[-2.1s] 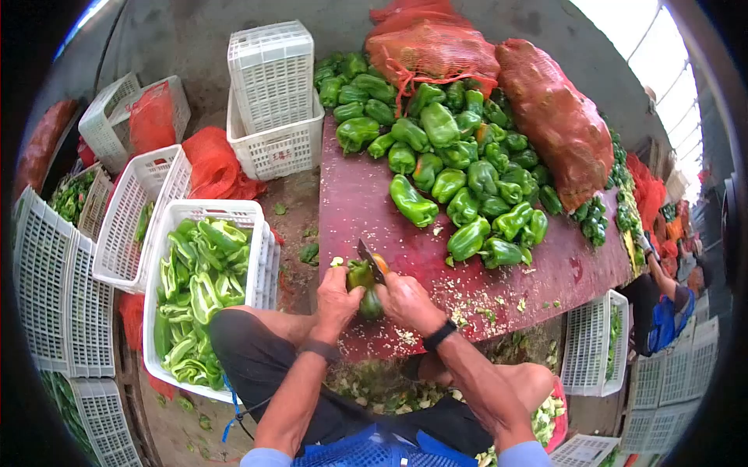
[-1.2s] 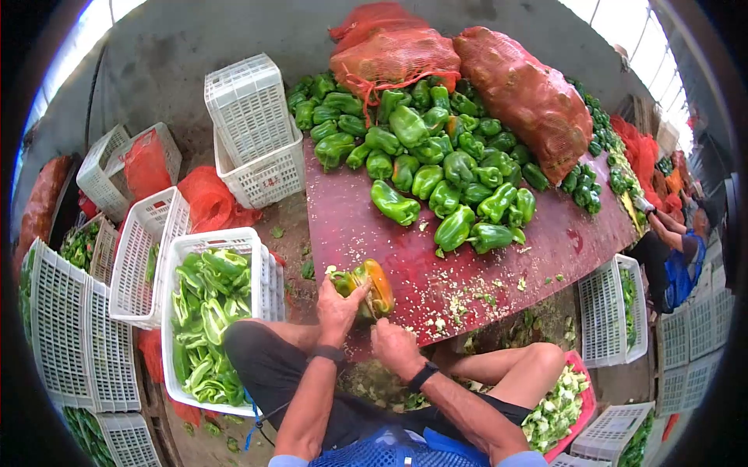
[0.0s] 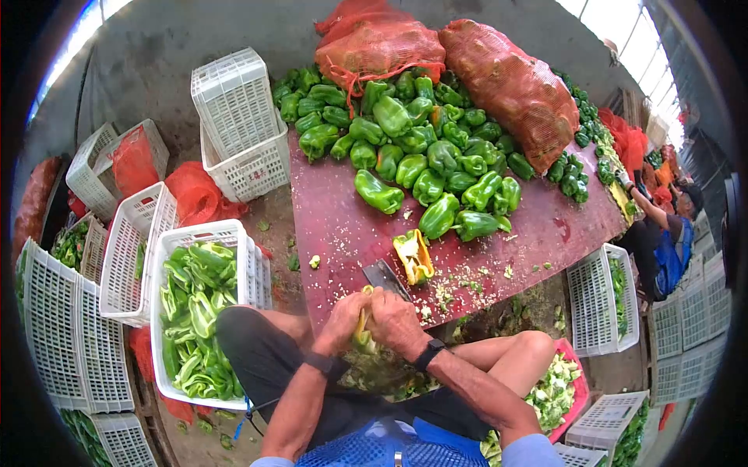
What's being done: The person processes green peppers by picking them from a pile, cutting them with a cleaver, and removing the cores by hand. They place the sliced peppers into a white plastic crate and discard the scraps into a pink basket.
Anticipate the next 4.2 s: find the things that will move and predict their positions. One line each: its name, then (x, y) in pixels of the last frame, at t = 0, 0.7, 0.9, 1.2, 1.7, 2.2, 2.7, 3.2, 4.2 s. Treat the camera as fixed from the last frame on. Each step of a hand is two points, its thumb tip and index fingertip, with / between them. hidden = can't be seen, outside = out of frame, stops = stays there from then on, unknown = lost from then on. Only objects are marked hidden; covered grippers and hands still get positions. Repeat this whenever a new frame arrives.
orange-green pepper: (365, 323) (370, 332) (371, 332) (372, 335) (371, 333) (364, 317) (357, 318) (113, 247) hidden
orange-green pepper half: (413, 257) (413, 257) (413, 257) (413, 257) (413, 257) (413, 257) (413, 257) (411, 258) (368, 328)
left hand: (364, 298)/(369, 302) (369, 309)/(375, 312) (368, 310)/(375, 310) (371, 308)/(379, 306) (369, 306)/(372, 307) (350, 296)/(372, 282) (354, 298)/(352, 282) (124, 261)/(104, 254) (354, 293)/(363, 289)
right hand: (368, 314)/(377, 301) (395, 306)/(385, 301) (397, 312)/(387, 302) (384, 321)/(377, 301) (382, 303)/(383, 301) (435, 324)/(426, 326) (400, 355)/(401, 349) (403, 295)/(402, 294) (373, 323)/(379, 296)

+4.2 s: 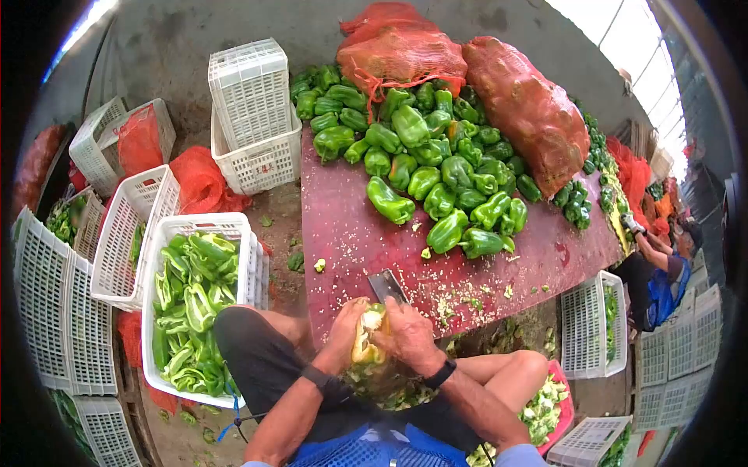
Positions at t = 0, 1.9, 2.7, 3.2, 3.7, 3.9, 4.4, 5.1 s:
cleaver with wooden handle: (387, 288) (387, 288) (387, 288) (387, 288) (387, 288) (390, 297) (399, 305) (411, 322)
orange-green pepper half: (369, 336) (182, 252) hidden hidden hidden hidden hidden hidden
green pepper with brownish patch: (402, 172) hidden (403, 162) (400, 193) (357, 315) (359, 322) (357, 321) (385, 317)
left hand: (360, 302)/(369, 298) (162, 248)/(165, 242) (335, 254)/(334, 244) (341, 268)/(337, 254) (354, 326)/(340, 303) (355, 327)/(342, 302) (349, 331)/(337, 308) (381, 314)/(369, 302)
right hand: (377, 333)/(385, 306) (388, 310)/(380, 304) (392, 177)/(402, 166) (406, 203)/(412, 190) (370, 334)/(372, 318) (392, 334)/(401, 328) (403, 340)/(409, 328) (415, 355)/(420, 348)

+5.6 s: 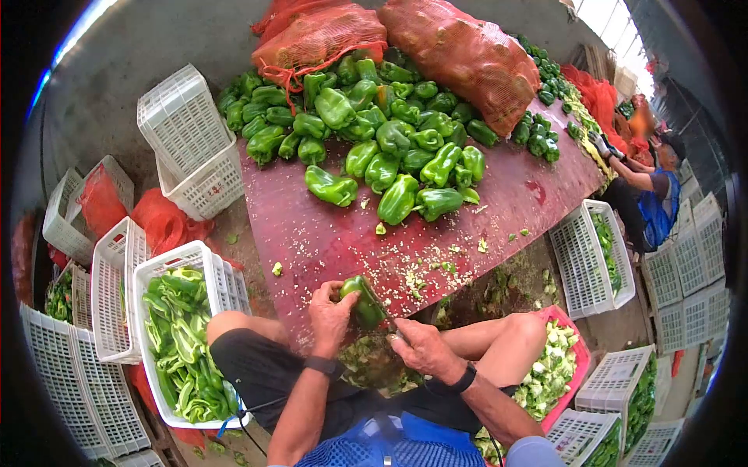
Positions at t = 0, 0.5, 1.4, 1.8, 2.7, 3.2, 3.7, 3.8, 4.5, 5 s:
cleaver with wooden handle: (378, 304) (372, 287) (340, 310) (331, 305) (332, 307) (344, 296) (338, 286) stops
green pepper with brownish patch: (361, 302) (361, 301) (329, 306) (328, 304) (325, 305) (317, 315) (317, 329) (322, 336) (335, 339) (306, 323)
left hand: (355, 294)/(343, 287) (356, 295)/(342, 288) (319, 314)/(308, 305) (317, 315)/(307, 305) (316, 311)/(302, 305) (309, 311)/(301, 298) (314, 319)/(315, 309) (320, 320)/(321, 315) (331, 326)/(335, 308) (302, 318)/(301, 292)
right hand: (393, 341)/(392, 325) (379, 318)/(386, 317) (362, 346)/(360, 338) (343, 337)/(351, 336) (341, 337)/(353, 342) (361, 319)/(370, 321) (329, 321)/(330, 309) (328, 324)/(328, 312) (350, 316)/(338, 304) (336, 314)/(342, 309)

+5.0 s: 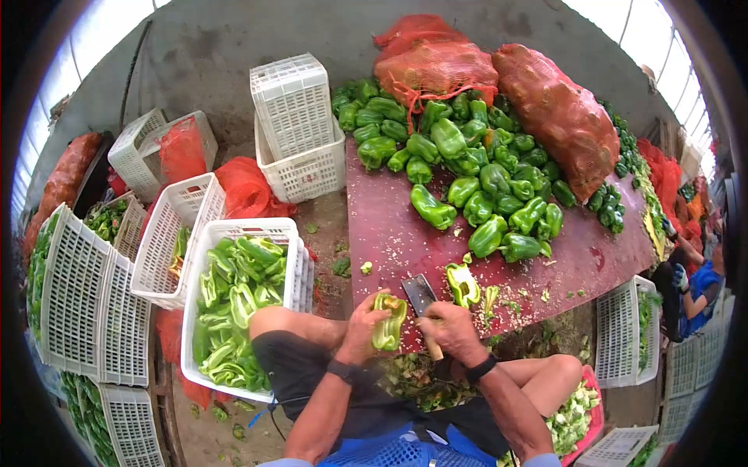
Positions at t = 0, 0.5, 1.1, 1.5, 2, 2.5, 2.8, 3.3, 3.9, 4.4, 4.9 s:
green pepper with brownish patch: (388, 322) (245, 243) hidden hidden hidden hidden hidden hidden hidden hidden hidden
green pepper half: (463, 285) (463, 285) (459, 285) (434, 312) (417, 343) (417, 353) (417, 361) (402, 335) (396, 327) (401, 330) (228, 258)
left hand: (388, 316)/(391, 293) (226, 227)/(237, 220) (362, 302)/(369, 297) (416, 306)/(416, 301) (431, 331)/(433, 321) (429, 351)/(435, 333) (424, 358)/(438, 338) (404, 318)/(415, 303) (392, 307)/(399, 298) (401, 312)/(406, 304) (217, 244)/(217, 231)
right hand: (422, 320)/(427, 317) (454, 316)/(456, 323) (468, 289)/(478, 288) (441, 319)/(444, 321) (427, 340)/(436, 329) (438, 338)/(440, 336) (457, 337)/(448, 339) (468, 354)/(462, 358) (484, 299)/(492, 298) (456, 366)/(461, 365) (466, 296)/(466, 294)

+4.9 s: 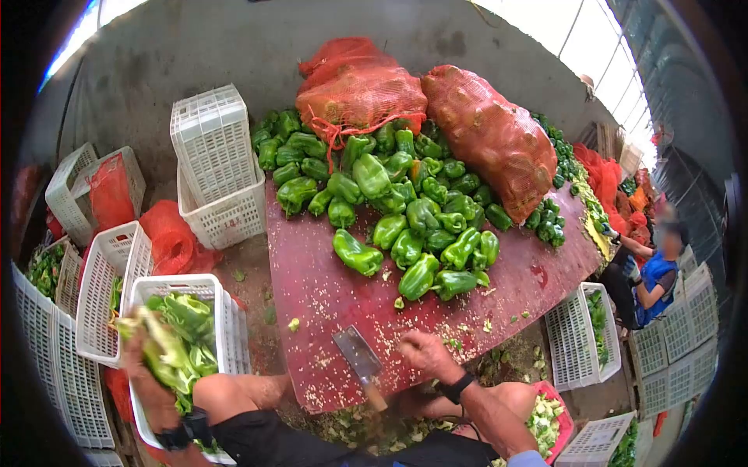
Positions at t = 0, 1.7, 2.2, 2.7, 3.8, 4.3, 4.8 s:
cleaver with wooden handle: (356, 354) (356, 354) (356, 354) (356, 354) (358, 354) (354, 358) (332, 375)
green pepper with orange patch: (417, 173) hidden hidden hidden (327, 371) stops

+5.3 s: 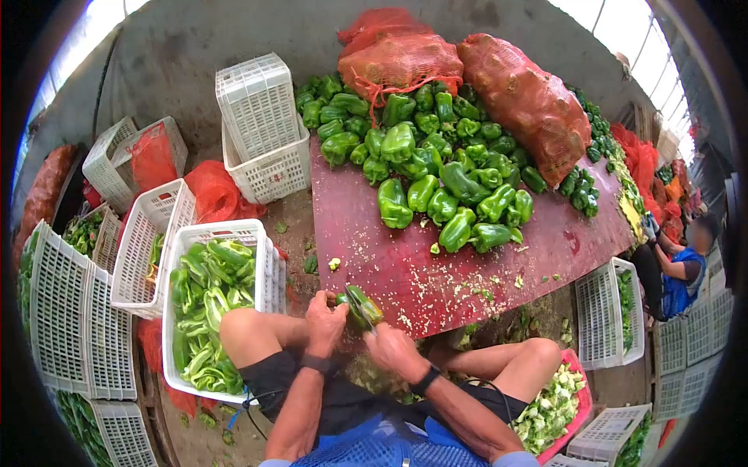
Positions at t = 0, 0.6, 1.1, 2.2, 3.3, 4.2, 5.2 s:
cleaver with wooden handle: (359, 309) (397, 300) (390, 294) stops
green pepper with orange patch: (361, 308) (344, 319) (366, 317) (365, 315) (379, 345) (382, 349) (391, 342)
green pepper half: hidden (416, 275) (416, 275) (416, 275) (407, 285) (389, 306) (404, 306)
left hand: (344, 304)/(333, 298) (339, 316)/(330, 301) (365, 319)/(352, 312) (355, 308)/(344, 301) (382, 310)/(382, 306) (386, 315)/(389, 308) (395, 323)/(391, 311)
right hand: (368, 335)/(381, 338) (403, 326)/(413, 325) (371, 333)/(383, 326) (414, 320)/(402, 316) (405, 291)/(419, 285) (393, 316)/(398, 306) (395, 308)/(404, 301)

